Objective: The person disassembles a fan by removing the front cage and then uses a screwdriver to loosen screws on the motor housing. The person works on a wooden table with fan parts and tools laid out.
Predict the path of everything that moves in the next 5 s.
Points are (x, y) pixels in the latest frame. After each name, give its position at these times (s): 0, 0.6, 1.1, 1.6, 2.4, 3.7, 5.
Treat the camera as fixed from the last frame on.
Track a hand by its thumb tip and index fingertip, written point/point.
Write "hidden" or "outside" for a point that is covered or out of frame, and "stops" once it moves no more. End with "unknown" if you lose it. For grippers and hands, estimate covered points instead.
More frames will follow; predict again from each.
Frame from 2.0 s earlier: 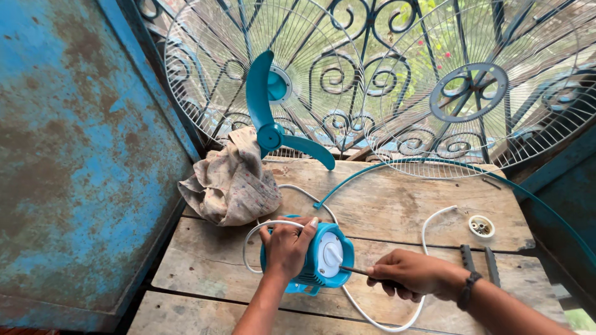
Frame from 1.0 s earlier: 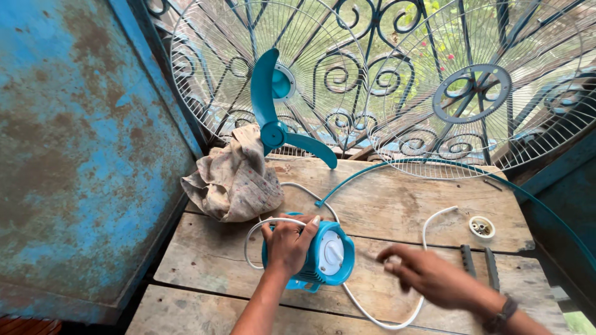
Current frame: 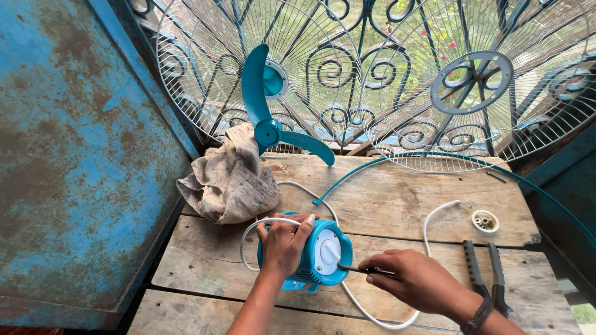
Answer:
right hand: (369, 279)/(360, 267) (369, 278)/(361, 266) (370, 266)/(379, 281) (369, 279)/(384, 270) (368, 278)/(366, 266) (368, 276)/(365, 258) (365, 278)/(381, 269)

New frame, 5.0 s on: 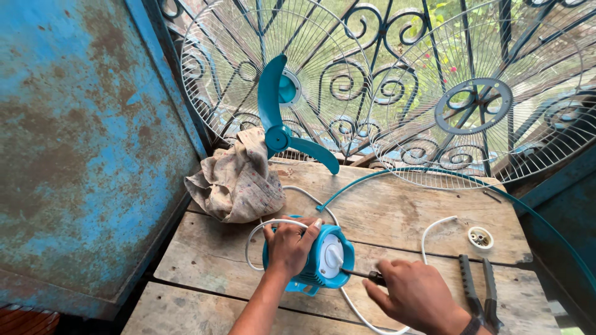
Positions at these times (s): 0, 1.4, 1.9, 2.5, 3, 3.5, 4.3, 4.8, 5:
right hand: (368, 283)/(383, 276) (370, 278)/(364, 266) (378, 282)/(375, 275) (368, 288)/(377, 279) (374, 287)/(364, 275) (376, 278)/(381, 274) (374, 274)/(379, 291) (371, 268)/(381, 286) (367, 268)/(383, 287)

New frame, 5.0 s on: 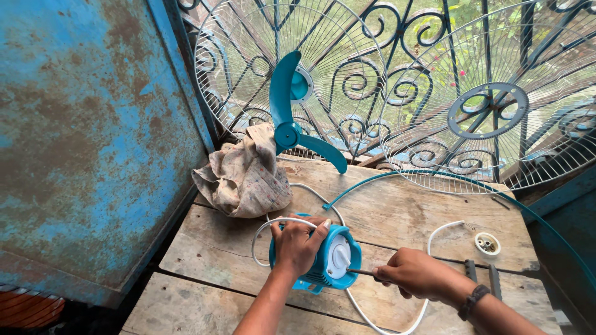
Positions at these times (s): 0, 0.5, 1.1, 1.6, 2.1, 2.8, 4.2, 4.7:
right hand: (374, 269)/(390, 289) (392, 282)/(389, 268) (378, 276)/(381, 286) (375, 289)/(386, 275) (379, 285)/(382, 267) (376, 281)/(385, 269) (378, 281)/(376, 270) (377, 278)/(378, 271)

